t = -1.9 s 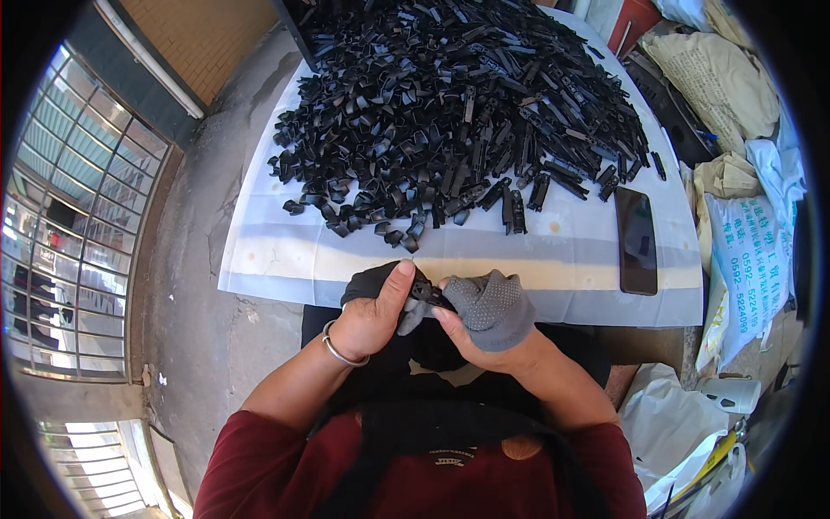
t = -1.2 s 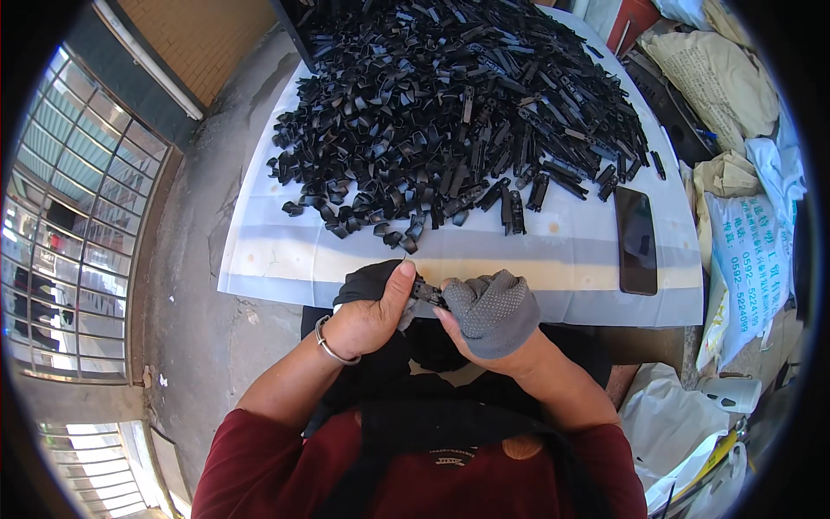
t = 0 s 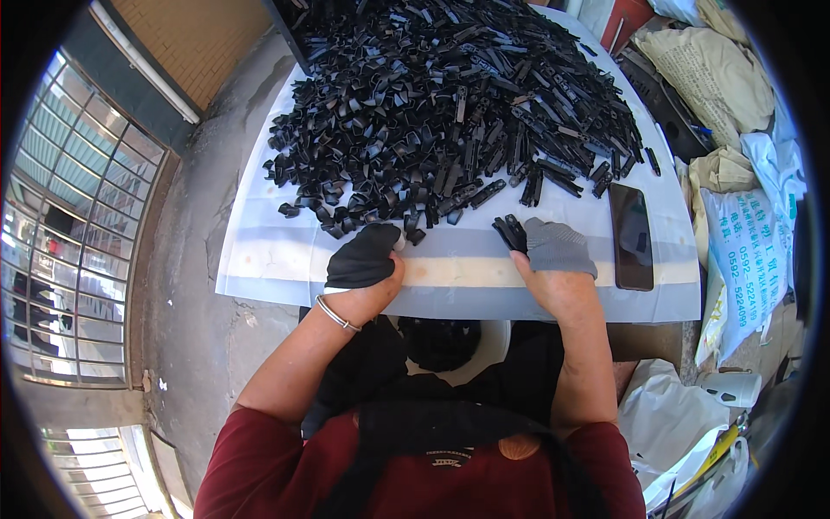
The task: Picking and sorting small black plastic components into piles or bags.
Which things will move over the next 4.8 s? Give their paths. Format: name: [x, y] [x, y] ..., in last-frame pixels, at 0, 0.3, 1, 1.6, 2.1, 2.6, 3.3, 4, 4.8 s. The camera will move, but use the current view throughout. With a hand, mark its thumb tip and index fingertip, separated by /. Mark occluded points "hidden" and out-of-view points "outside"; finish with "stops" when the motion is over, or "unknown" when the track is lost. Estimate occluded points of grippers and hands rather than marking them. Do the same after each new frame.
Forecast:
long black plastic piece: [504, 235] [481, 229] [479, 235] [479, 235] [479, 235] [479, 235] [479, 235] [480, 241] [426, 250]
long black plastic piece: [516, 232] [494, 225] hidden hidden hidden hidden hidden hidden hidden
curved black plastic clip: [406, 251] [400, 259] [412, 265] [419, 276] [421, 275] [436, 316] [414, 344] hidden hidden
long black plastic piece: hidden hidden hidden hidden hidden [448, 327] [430, 346] hidden hidden
left hand: [394, 251]/[396, 237] [393, 257]/[391, 237] [409, 265]/[400, 245] [417, 274]/[412, 254] [413, 274]/[411, 250] [426, 331]/[430, 302] [404, 326]/[426, 319] [414, 245]/[408, 231] [406, 252]/[404, 239]
right hand: [515, 255]/[531, 233] [493, 246]/[507, 223] [509, 235]/[518, 226] [472, 141]/[482, 133] [508, 170]/[515, 155] [431, 342]/[441, 308] [435, 363]/[439, 337] [494, 248]/[490, 234] [421, 259]/[440, 245]

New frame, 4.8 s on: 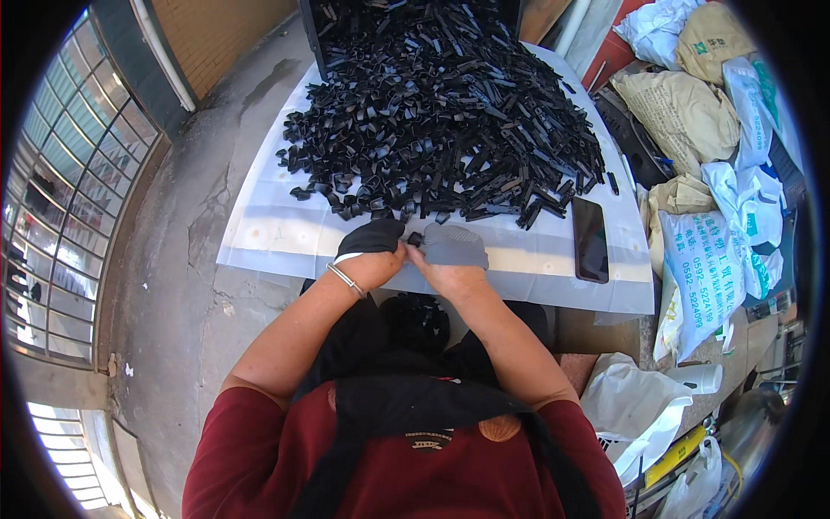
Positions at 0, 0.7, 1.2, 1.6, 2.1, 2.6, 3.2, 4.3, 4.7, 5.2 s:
long black plastic piece: [418, 240] [416, 262] [415, 279] [421, 288] [413, 289] hidden hidden hidden hidden hidden
long black plastic piece: hidden hidden hidden hidden hidden hidden hidden [411, 283] [429, 268] [414, 276]
left hand: [400, 242]/[396, 232] [399, 268]/[395, 276] [395, 269]/[401, 282] [389, 261]/[393, 273] [396, 265]/[398, 278] [410, 278]/[404, 293] [408, 221]/[406, 207] [391, 252]/[402, 284] [386, 253]/[389, 273] [405, 257]/[401, 274]
right hand: [413, 247]/[429, 238] [413, 236]/[428, 225] [400, 289]/[413, 273] [423, 297]/[427, 277] [419, 302]/[422, 280] [412, 306]/[419, 286] [434, 211]/[447, 213] [418, 283]/[411, 262] [423, 285]/[430, 260] [416, 292]/[422, 269]

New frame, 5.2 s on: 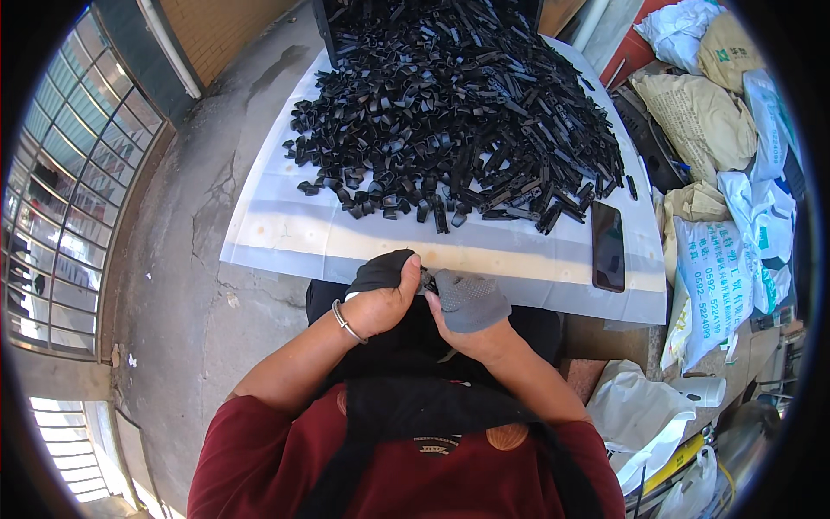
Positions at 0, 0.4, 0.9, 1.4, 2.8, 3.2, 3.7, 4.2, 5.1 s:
long black plastic piece: [440, 215] [440, 215] [448, 219] [440, 259] hidden hidden hidden hidden hidden
long black plastic piece: hidden hidden hidden hidden [523, 214] [510, 227] [494, 242] [471, 249] [438, 291]
curved black plastic clip: hidden hidden hidden hidden [429, 225] [430, 237] [432, 252] [433, 267] [424, 281]
left hand: [419, 261]/[414, 277] [422, 242]/[405, 240] [415, 227]/[416, 208] [414, 257]/[416, 217] [432, 274]/[414, 283] [429, 231]/[426, 217] [430, 226]/[423, 219] [429, 262]/[421, 244] [420, 261]/[417, 279]
right hand: [429, 296]/[436, 273] [445, 265]/[458, 261] [456, 233]/[463, 228] [434, 272]/[436, 249] [435, 302]/[442, 277] [512, 220]/[511, 198] [509, 263]/[505, 251] [472, 263]/[476, 245] [440, 307]/[445, 282]

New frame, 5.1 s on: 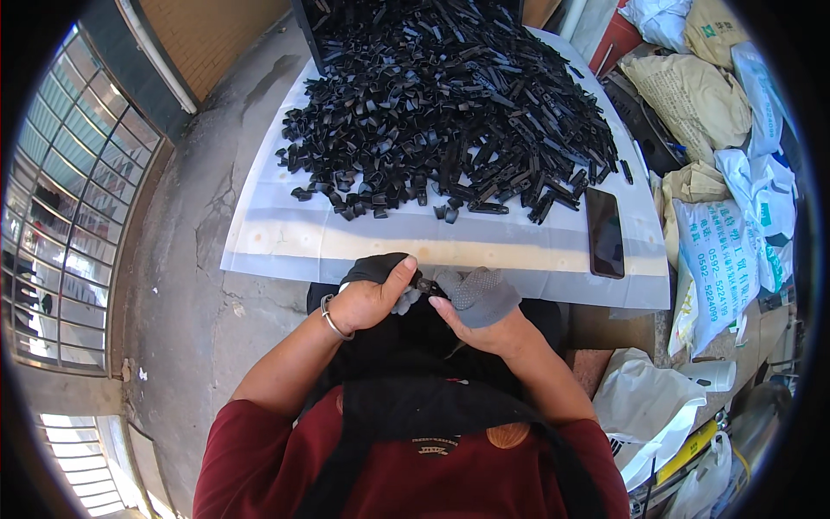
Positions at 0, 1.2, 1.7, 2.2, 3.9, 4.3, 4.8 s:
long black plastic piece: hidden hidden [473, 209] [438, 286] hidden hidden hidden
long black plastic piece: hidden hidden hidden [490, 212] [490, 212] [480, 226] [463, 248]
left hand: [411, 258]/[410, 277] [427, 271]/[411, 258] [430, 222]/[428, 206] [420, 289]/[435, 257] [427, 265]/[404, 270] [454, 229]/[447, 215] [419, 244]/[418, 226]
right hand: [434, 303]/[438, 277] [458, 281]/[460, 263] [479, 219]/[483, 201] [425, 301]/[432, 278] [436, 303]/[446, 278] [473, 220]/[484, 218] [469, 262]/[469, 238]

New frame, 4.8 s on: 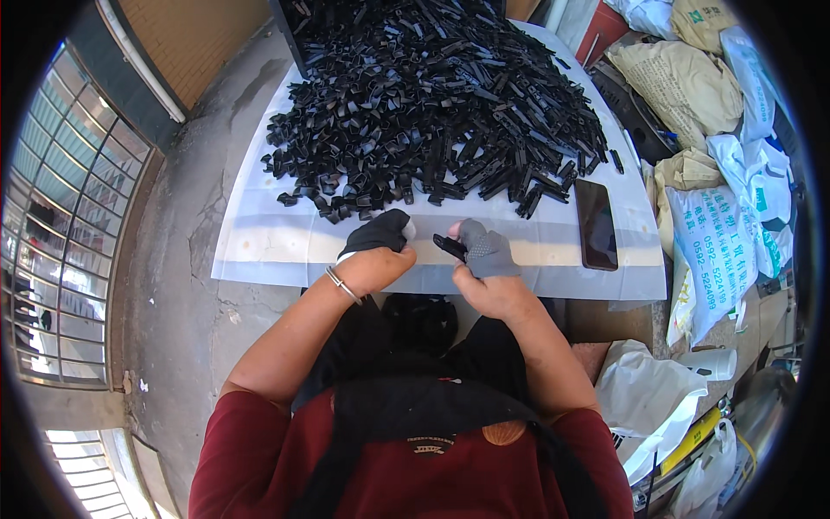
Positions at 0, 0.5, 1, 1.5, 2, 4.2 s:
long black plastic piece: [450, 247] [413, 294] [418, 290] [414, 290] hidden hidden
left hand: [406, 244]/[406, 226] [407, 303]/[430, 288] [389, 261]/[401, 283] [401, 270]/[408, 293] [355, 234]/[337, 230] [398, 311]/[405, 290]
right hand: [458, 260]/[456, 236] [420, 305]/[419, 280] [424, 299]/[430, 279] [420, 303]/[426, 281] [513, 201]/[524, 191] [402, 321]/[399, 297]

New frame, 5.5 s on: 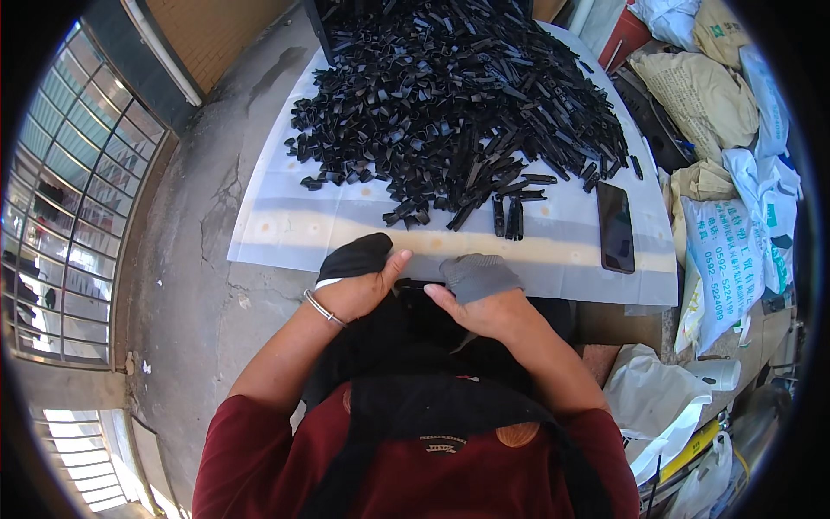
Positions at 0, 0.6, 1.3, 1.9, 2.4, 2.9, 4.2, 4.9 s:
long black plastic piece: [460, 217] [453, 249] [435, 279] [430, 282] hidden hidden hidden hidden
long black plastic piece: [498, 217] [498, 217] [498, 217] [498, 217] [498, 217] hidden [442, 278] hidden
left hand: [402, 249]/[387, 249] [400, 246]/[400, 244] [410, 260]/[420, 263] [417, 259]/[422, 278] [427, 260]/[417, 261] [406, 222]/[414, 214] [418, 255]/[434, 260] [436, 277]/[437, 287]
right hand: [435, 281]/[447, 265] [460, 262]/[464, 241] [437, 297]/[444, 273] [436, 297]/[442, 278] [440, 311]/[444, 280] [494, 225]/[483, 208] [441, 298]/[447, 273] [440, 304]/[449, 283]

